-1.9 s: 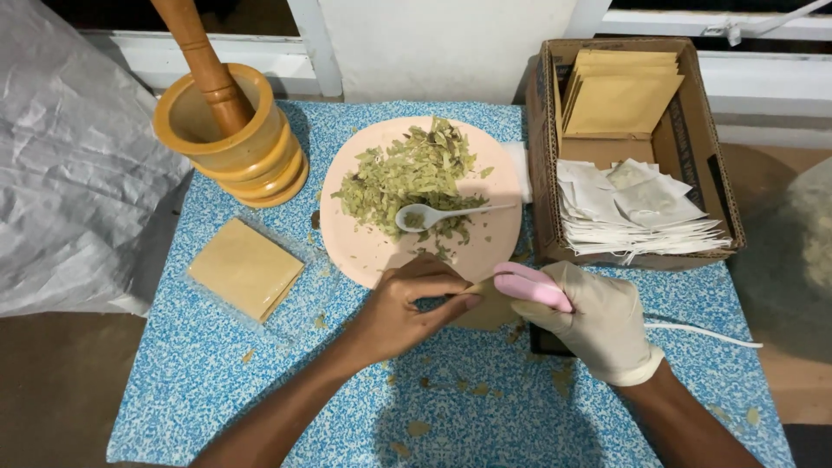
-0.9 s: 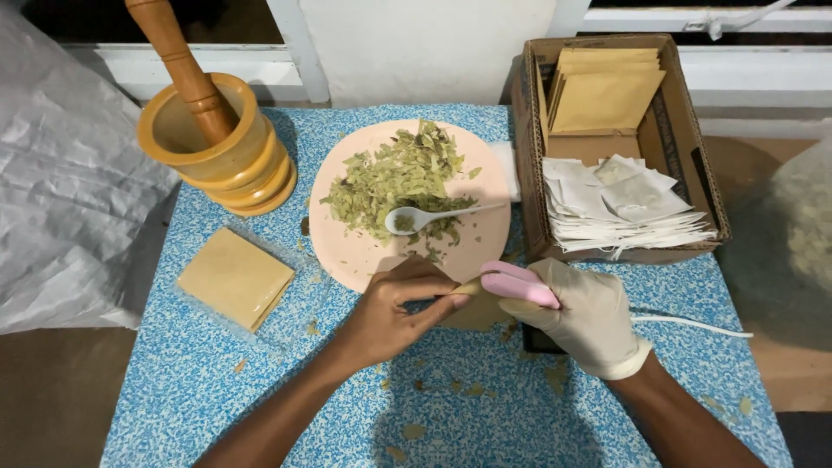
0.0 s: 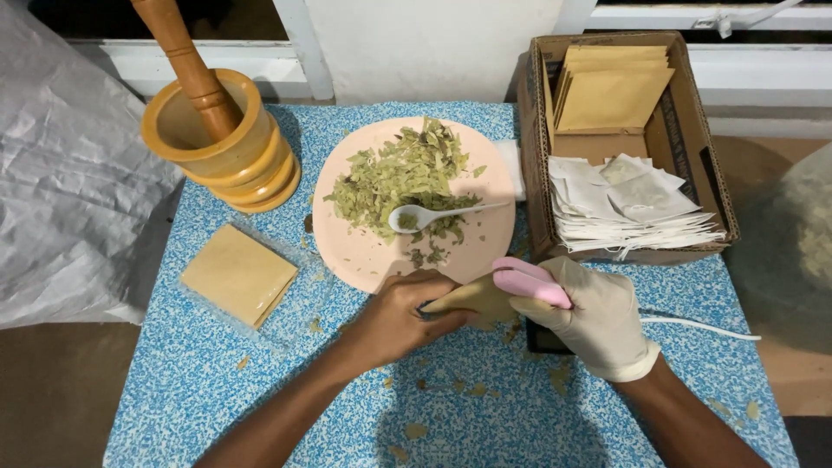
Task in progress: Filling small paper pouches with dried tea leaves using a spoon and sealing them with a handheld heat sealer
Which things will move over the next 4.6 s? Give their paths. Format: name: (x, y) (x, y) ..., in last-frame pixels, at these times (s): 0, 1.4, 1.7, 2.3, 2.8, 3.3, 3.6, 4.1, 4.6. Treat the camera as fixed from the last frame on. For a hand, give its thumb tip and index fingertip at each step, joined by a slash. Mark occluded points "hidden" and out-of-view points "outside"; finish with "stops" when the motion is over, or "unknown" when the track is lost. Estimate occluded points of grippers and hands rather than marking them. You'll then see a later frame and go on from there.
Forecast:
left hand: (469, 315)/(467, 314) (470, 309)/(467, 310) (470, 318)/(466, 316) (476, 320)/(467, 316) (470, 325)/(456, 335) (474, 314)/(455, 332) (477, 312)/(465, 326) (478, 312)/(470, 318) (473, 318)/(465, 326)

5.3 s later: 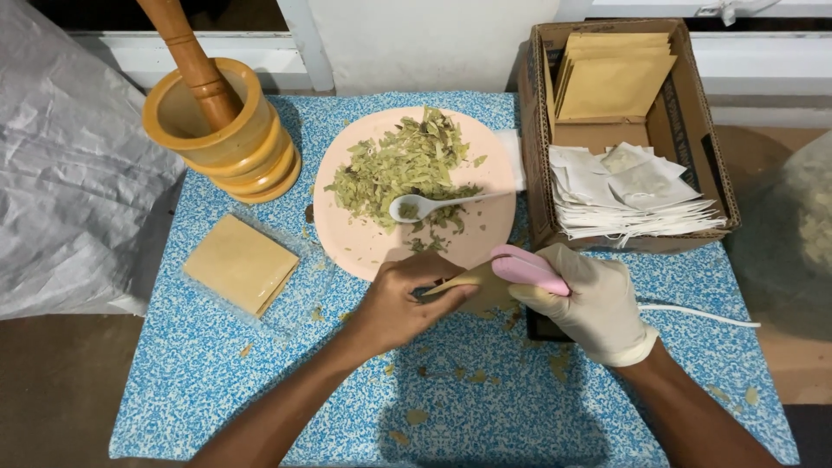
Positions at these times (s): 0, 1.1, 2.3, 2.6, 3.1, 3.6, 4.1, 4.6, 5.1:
pink handheld heat sealer: (529, 269) (531, 268) (532, 267) (530, 266) (526, 268) (523, 267) (527, 263) (600, 268) (636, 302)
brown paper pouch: (478, 287) (480, 287) (480, 286) (479, 288) (478, 286) (477, 288) (478, 285) (483, 267) (482, 263)
left hand: (474, 292)/(470, 289) (472, 298)/(474, 298) (474, 296)/(471, 295) (475, 293)/(469, 289) (478, 290)/(469, 287) (474, 279)/(468, 274) (469, 273)/(467, 273) (461, 271)/(464, 260) (457, 267)/(458, 254)
right hand: (512, 278)/(534, 270) (516, 279)/(538, 269) (518, 279)/(540, 269) (518, 283)/(540, 272) (510, 281)/(533, 270) (515, 278)/(536, 272) (515, 279)/(539, 266) (575, 314)/(593, 231) (614, 332)/(640, 264)

